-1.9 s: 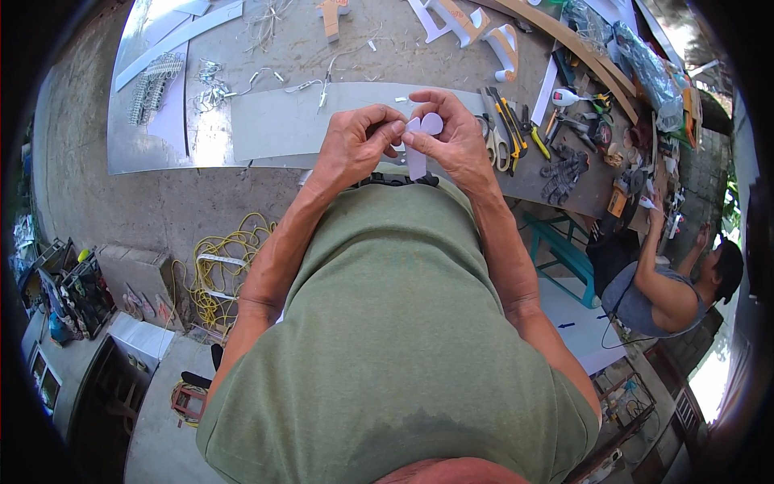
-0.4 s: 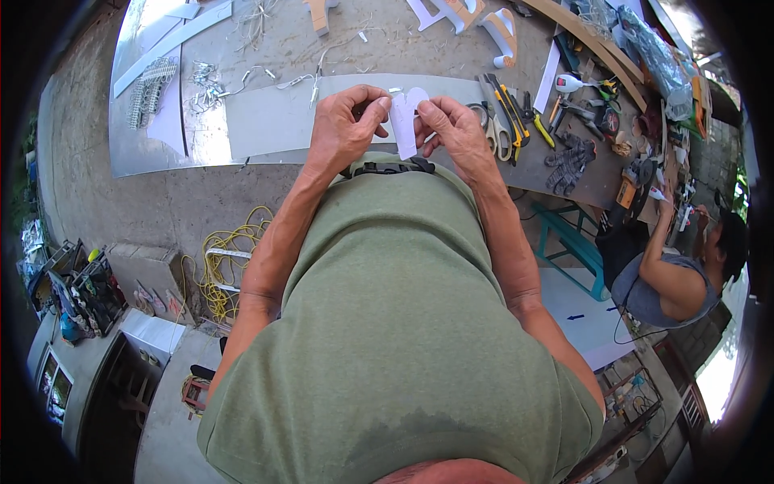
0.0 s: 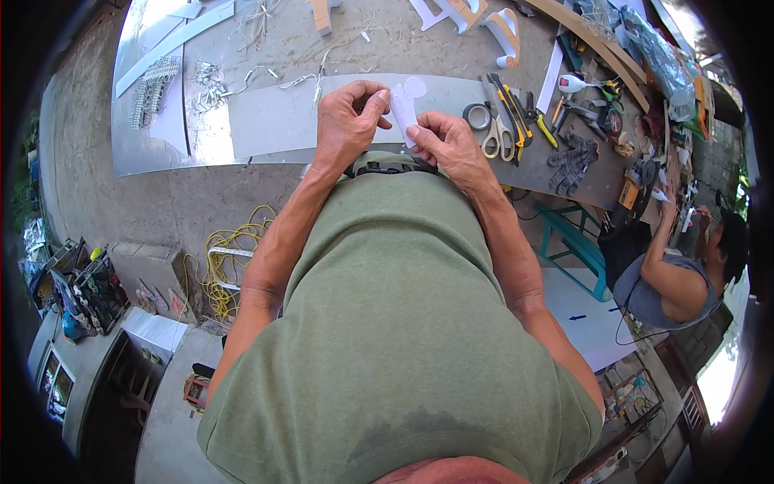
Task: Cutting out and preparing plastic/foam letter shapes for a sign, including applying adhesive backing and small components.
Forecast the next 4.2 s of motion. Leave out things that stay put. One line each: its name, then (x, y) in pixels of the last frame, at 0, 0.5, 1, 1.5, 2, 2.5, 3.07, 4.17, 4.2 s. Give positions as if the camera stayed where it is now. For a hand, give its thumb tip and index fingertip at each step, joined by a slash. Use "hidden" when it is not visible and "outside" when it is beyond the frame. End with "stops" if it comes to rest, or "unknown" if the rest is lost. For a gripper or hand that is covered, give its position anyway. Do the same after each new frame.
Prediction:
white wired LED module string: (277, 76) (277, 76) (277, 76) (277, 76) (302, 76) (295, 81) (304, 95) (343, 117) (344, 117)
left hand: (386, 92)/(388, 92) (376, 88)/(381, 87) (384, 94)/(381, 92) (325, 79)/(310, 74) (307, 76)/(304, 75) (330, 102)/(319, 91) (384, 97)/(387, 96) stops
right hand: (408, 127)/(405, 136) (432, 122)/(428, 113) (417, 115)/(417, 122) (438, 103)/(435, 105) (422, 88)/(418, 91) (418, 98)/(414, 100) (387, 104)/(390, 103) (393, 120)/(391, 122) (393, 119)/(391, 121)

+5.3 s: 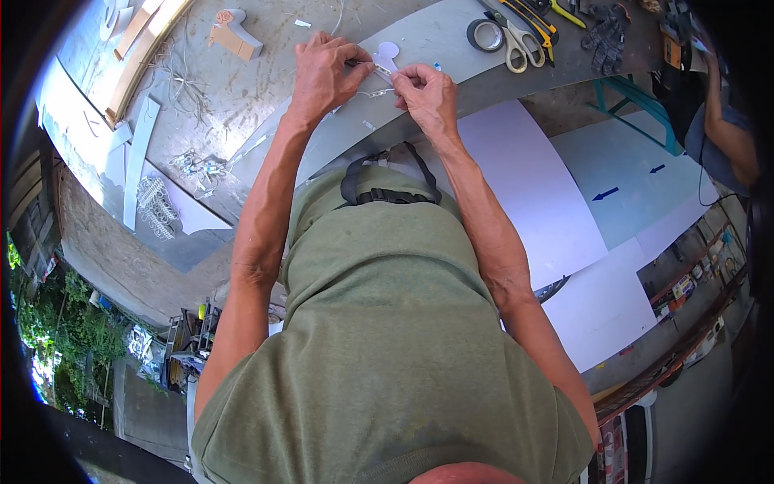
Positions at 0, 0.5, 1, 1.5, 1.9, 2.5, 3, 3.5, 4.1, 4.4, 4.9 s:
white wired LED module string: (369, 93) (370, 94) (370, 92) (370, 89) (372, 88) (367, 97) (382, 128) (381, 118) (383, 111) (364, 98) (336, 82)
left hand: (368, 68)/(365, 61) (369, 67)/(364, 59) (372, 65)/(363, 57) (370, 63)/(359, 45) (378, 59)/(367, 39) (363, 102)/(361, 91) (400, 109)/(401, 103) (398, 90)/(400, 77) (382, 120)/(379, 109) (356, 103)/(357, 102) (329, 85)/(333, 86)
right hand: (395, 75)/(394, 80) (393, 76)/(394, 81) (393, 74)/(396, 82) (393, 70)/(398, 78) (402, 63)/(404, 74) (404, 88)/(405, 74) (411, 81)/(407, 80) (402, 109)/(395, 104) (396, 97)/(394, 103) (440, 71)/(439, 72) (517, 50)/(526, 40)

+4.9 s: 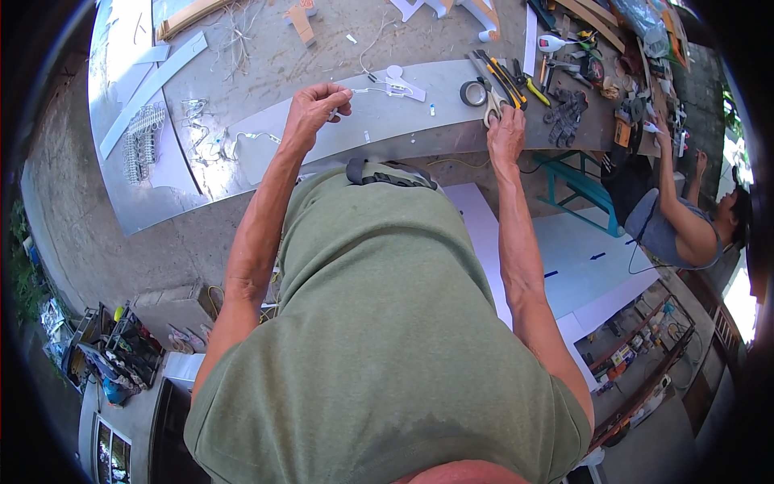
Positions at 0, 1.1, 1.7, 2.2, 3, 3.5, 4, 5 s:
white wired LED module string: (356, 92) (356, 109) (360, 116) (365, 110) (386, 106) (395, 109) (406, 121) (418, 109)
cream-handled scissors: (491, 98) (400, 148) (384, 149) (383, 146) (457, 62) stops
left hand: (349, 92)/(349, 97) (348, 116)/(346, 118) (349, 127)/(350, 126) (351, 125)/(352, 124) (363, 116)/(355, 104) (379, 118)/(374, 114) (383, 96)/(383, 81) (382, 99)/(383, 78)
right hand: (492, 117)/(501, 109) (415, 163)/(409, 176) (397, 158)/(394, 174) (394, 164)/(394, 170) (460, 92)/(464, 81) (402, 108)/(410, 110) (400, 111)/(409, 108) (410, 101)/(408, 93)

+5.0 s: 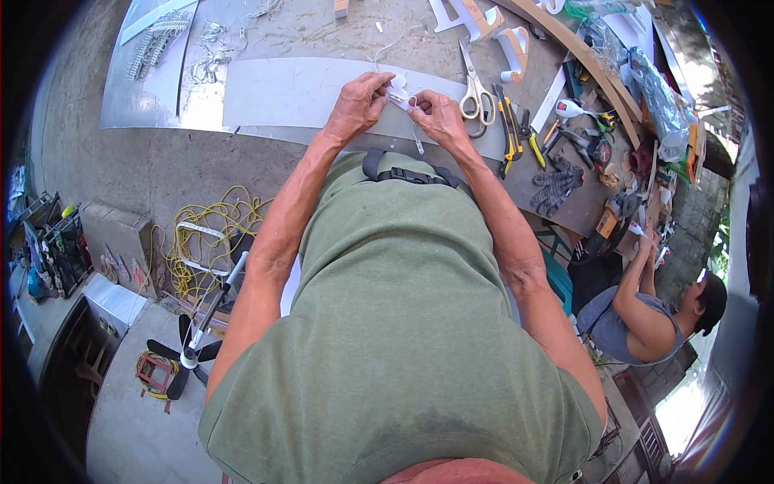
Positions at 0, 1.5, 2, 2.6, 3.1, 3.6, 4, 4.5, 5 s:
white wired LED module string: (412, 119) (408, 127) (415, 124) (407, 100) (403, 98) (397, 93) stops
right hand: (409, 110)/(411, 103) (408, 106)/(408, 107) (411, 124)/(409, 117) (404, 88)/(405, 79) (403, 86)/(399, 76) (403, 85)/(397, 78) (403, 84)/(398, 77) (422, 110)/(422, 105) (417, 103)/(419, 99)

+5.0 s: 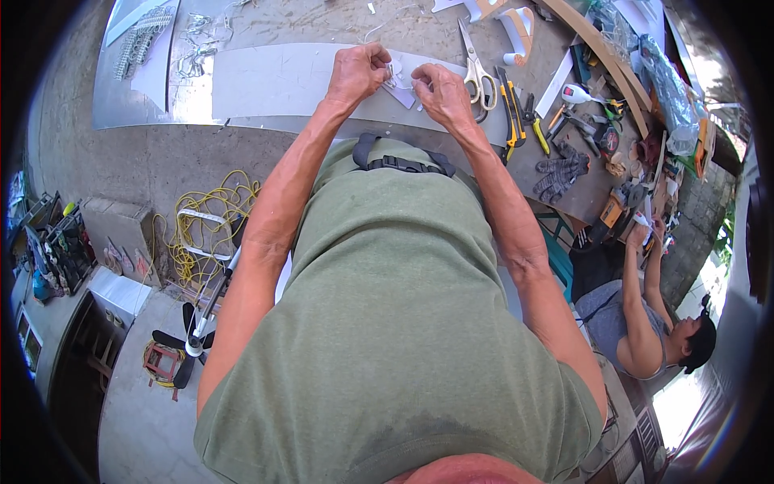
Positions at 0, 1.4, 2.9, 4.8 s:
white wired LED module string: (394, 76) (394, 80) (393, 92) (401, 89)
left hand: (387, 73)/(386, 61) (392, 84)/(389, 66) (392, 87)/(390, 80) (396, 78)/(391, 79)
right hand: (414, 86)/(417, 81) (399, 78)/(400, 68) (399, 81)/(397, 82) (398, 89)/(404, 87)

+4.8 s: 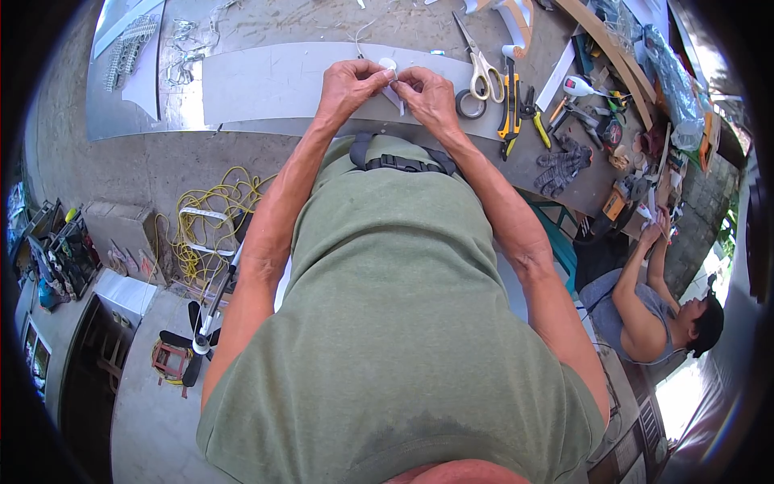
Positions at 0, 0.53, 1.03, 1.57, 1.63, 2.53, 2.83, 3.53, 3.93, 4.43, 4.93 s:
white plastic letter r cutout: (392, 87) (389, 69) (388, 68) (390, 70) (390, 71) (384, 84) stops
left hand: (390, 74)/(385, 74) (374, 76)/(374, 60) (379, 74)/(378, 62) (386, 67)/(380, 56) (387, 67)/(380, 58) (379, 75)/(375, 67) (370, 77)/(371, 59) (374, 67)/(374, 60) (375, 66)/(377, 59) (374, 72)/(379, 61) (380, 74)/(381, 60)

